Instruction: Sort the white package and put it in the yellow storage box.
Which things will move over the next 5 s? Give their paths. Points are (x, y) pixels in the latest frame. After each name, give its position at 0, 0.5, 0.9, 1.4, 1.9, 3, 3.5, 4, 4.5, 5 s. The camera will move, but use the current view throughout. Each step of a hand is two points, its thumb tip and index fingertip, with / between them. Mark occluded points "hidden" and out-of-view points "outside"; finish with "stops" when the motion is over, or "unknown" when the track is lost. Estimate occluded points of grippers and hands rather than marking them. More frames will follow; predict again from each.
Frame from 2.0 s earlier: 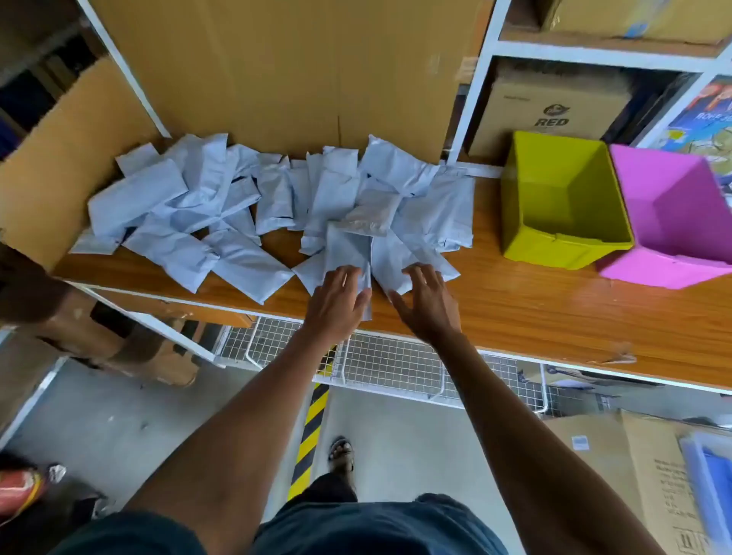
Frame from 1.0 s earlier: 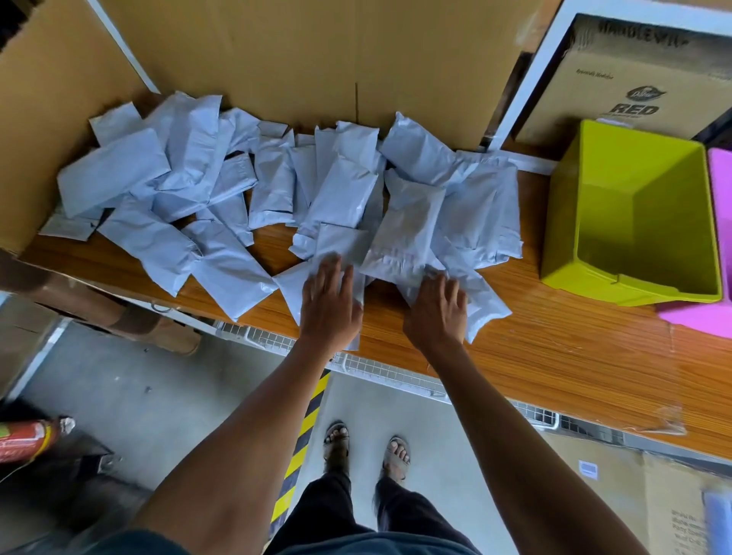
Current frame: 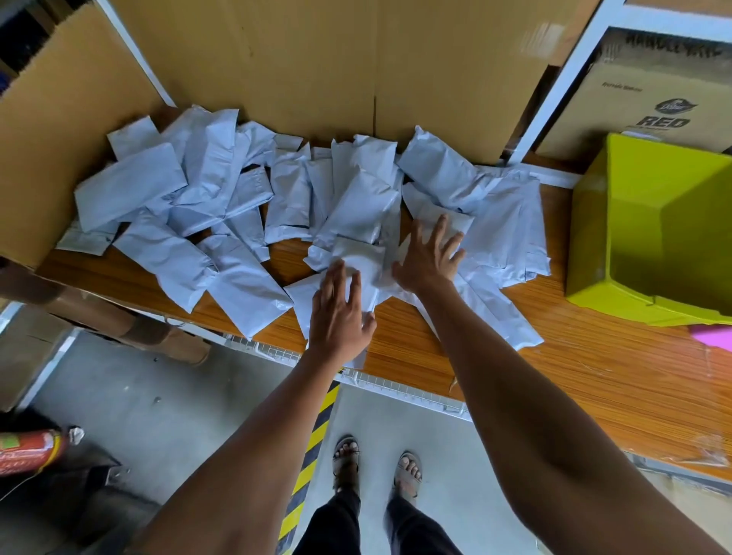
white package: (350, 298) (352, 295) (350, 294) (355, 288) (464, 247) (623, 200) (636, 200) (660, 225) (615, 250) (601, 242)
white package: (429, 251) (433, 260) (426, 264) (428, 268) (566, 254) (658, 237) (638, 249) (691, 252) (678, 249) (645, 246)
left hand: (371, 317)/(352, 274) (377, 303)/(363, 264) (372, 301)/(363, 263) (378, 282)/(367, 245) (493, 239)/(488, 189) (658, 187)/(648, 152) (675, 186)/(665, 151) (708, 207)/(703, 176) (643, 263)/(650, 210) (625, 249)/(638, 209)
right hand: (391, 264)/(418, 221) (400, 267)/(419, 232) (400, 260)/(422, 238) (416, 268)/(420, 235) (538, 248)/(571, 199) (637, 226)/(660, 197) (620, 227)/(646, 214) (722, 232)/outside (689, 251)/(704, 208) (633, 259)/(659, 233)

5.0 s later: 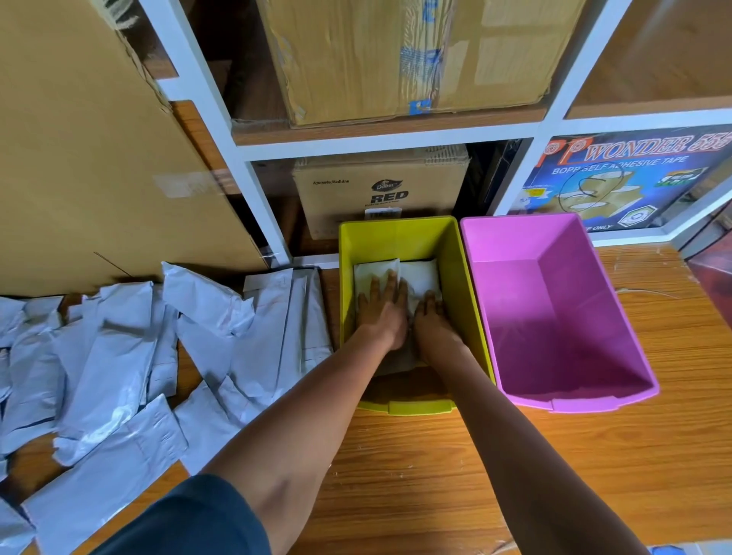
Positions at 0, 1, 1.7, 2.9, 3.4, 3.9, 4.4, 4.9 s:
white package: (105, 475) (105, 475) (134, 453) (159, 472) (153, 446) (246, 350) (335, 298) (340, 289)
white package: (206, 426) (206, 426) (217, 446) (229, 456) (205, 441) (334, 358) (419, 309) (423, 305)
left hand: (402, 320)/(403, 277) (241, 359)/(254, 331) (125, 505)/(125, 451) (148, 514)/(151, 469) (137, 476)/(133, 429) (234, 380)/(244, 327) (347, 298)/(342, 262) (355, 286)/(346, 255)
right hand: (415, 326)/(431, 291) (293, 326)/(297, 311) (191, 505)/(205, 442) (204, 484)/(198, 445) (203, 463)/(192, 418) (300, 363)/(318, 325) (400, 310)/(410, 271) (392, 295)/(414, 267)

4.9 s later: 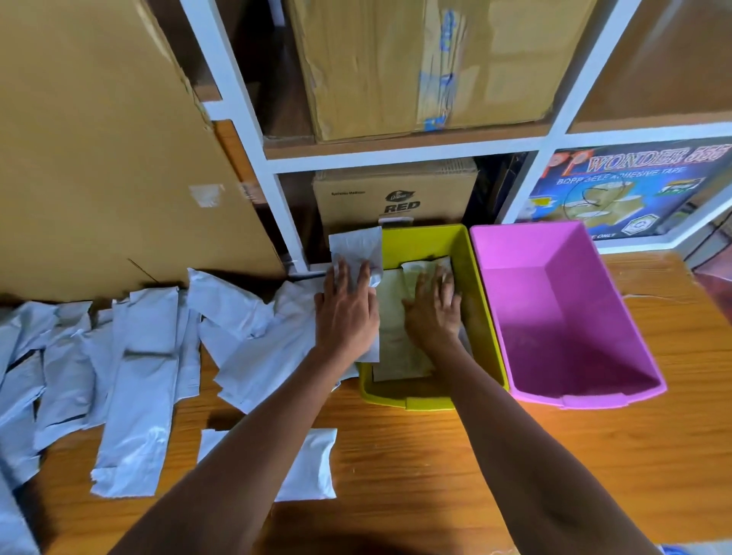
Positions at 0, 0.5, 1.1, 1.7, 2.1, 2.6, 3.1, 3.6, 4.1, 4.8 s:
white package: (357, 293) (369, 287) (397, 313) (395, 316) (397, 318) (386, 328) stops
white package: (274, 463) (274, 463) (274, 463) (274, 463) (274, 463) (274, 463) (274, 463) (234, 482) (193, 500) (174, 508)
left hand: (372, 289)/(363, 260) (384, 278)/(375, 251) (418, 317)/(398, 280) (433, 328)/(412, 285) (419, 314)/(411, 273) (333, 323)/(342, 301) (206, 437)/(217, 412) (156, 460)/(162, 440) (146, 451)/(137, 405) (151, 462)/(146, 415)
right hand: (406, 299)/(426, 272) (402, 304)/(418, 275) (435, 321)/(445, 281) (429, 308)/(428, 280) (430, 318)/(432, 273) (391, 311)/(384, 286) (240, 465)/(246, 427) (220, 482)/(250, 442) (172, 506)/(204, 450) (160, 496)/(199, 452)

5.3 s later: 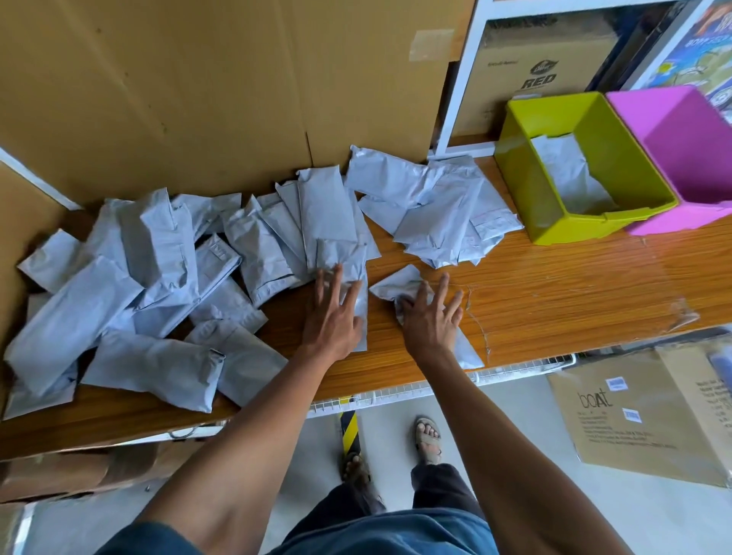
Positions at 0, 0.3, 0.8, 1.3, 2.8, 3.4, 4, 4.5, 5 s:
white package: (424, 317) (426, 320) (422, 314) (420, 311) (648, 184) (617, 150) (585, 160) (573, 163) (572, 166)
white package: (340, 294) (336, 297) (335, 305) (332, 319) (564, 193) (570, 150) (566, 147) (545, 167) (541, 178)
left hand: (359, 318)/(357, 280) (368, 305)/(358, 265) (372, 304)/(359, 266) (365, 312)/(359, 272) (593, 178)/(592, 137) (592, 127)/(582, 99) (587, 124)/(569, 102) (555, 159)/(545, 130) (558, 184)/(547, 151)
right hand: (403, 304)/(427, 287) (394, 324)/(410, 288) (392, 323)/(409, 287) (399, 327)/(409, 303) (633, 184)/(640, 164) (603, 144)/(608, 125) (571, 181)/(571, 144) (557, 195)/(573, 150) (566, 175)/(568, 148)

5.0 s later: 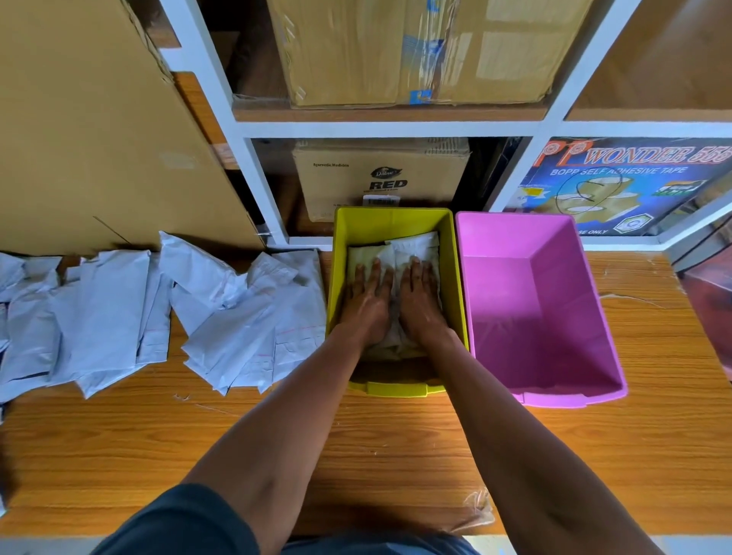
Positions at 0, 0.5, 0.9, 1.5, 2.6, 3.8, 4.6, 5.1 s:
white package: (111, 311) (111, 311) (111, 311) (111, 311) (108, 308) (112, 334) (64, 368) (71, 371)
white package: hidden hidden hidden hidden (216, 363) (159, 391) (120, 373) (163, 372)
white package: (234, 328) (234, 328) (234, 328) (234, 328) (261, 349) stops
left hand: (391, 308)/(385, 266) (385, 311)/(384, 266) (352, 274)/(361, 247) (170, 343)/(185, 312) (124, 342)/(130, 317) (130, 342)/(124, 299) (78, 365)/(72, 322) (96, 367)/(89, 322)
right hand: (405, 297)/(414, 265) (407, 294)/(420, 261) (403, 278)/(396, 254) (210, 334)/(230, 317) (202, 384)/(231, 340) (128, 406)/(162, 371) (119, 386)/(131, 353) (165, 391)/(178, 352)

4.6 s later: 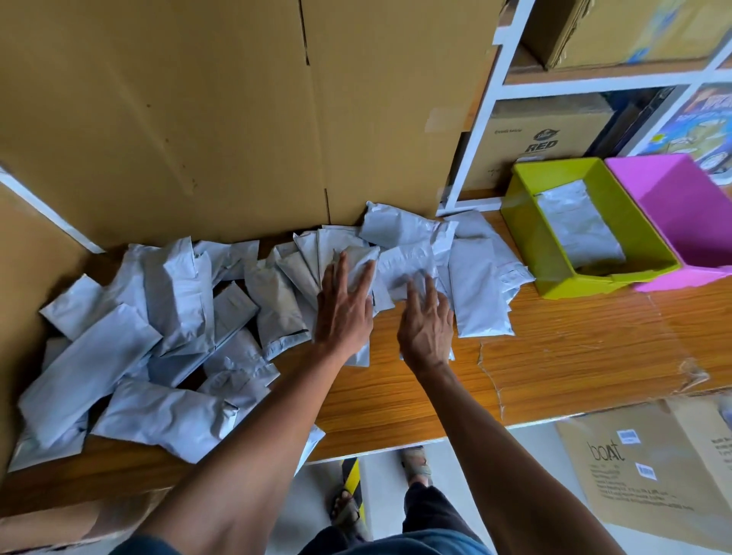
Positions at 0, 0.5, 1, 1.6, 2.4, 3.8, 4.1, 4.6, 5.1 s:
white package: (352, 304) (412, 283) (555, 229) (577, 207) (570, 215) (559, 228) stops
white package: (414, 295) (497, 267) (623, 205) (604, 210) (590, 218) stops
left hand: (368, 298)/(367, 260) (431, 277)/(438, 235) (569, 226)/(578, 188) (588, 196)/(584, 166) (586, 201)/(566, 181) (579, 192)/(576, 171) (503, 230)/(503, 210) (402, 283)/(394, 269) (385, 276)/(375, 265)
right hand: (411, 308)/(414, 281) (495, 285)/(498, 254) (614, 223)/(615, 200) (595, 214)/(592, 203) (578, 227)/(574, 201) (597, 198)/(592, 184) (548, 214)/(539, 207) (449, 289)/(461, 271) (446, 287)/(459, 258)

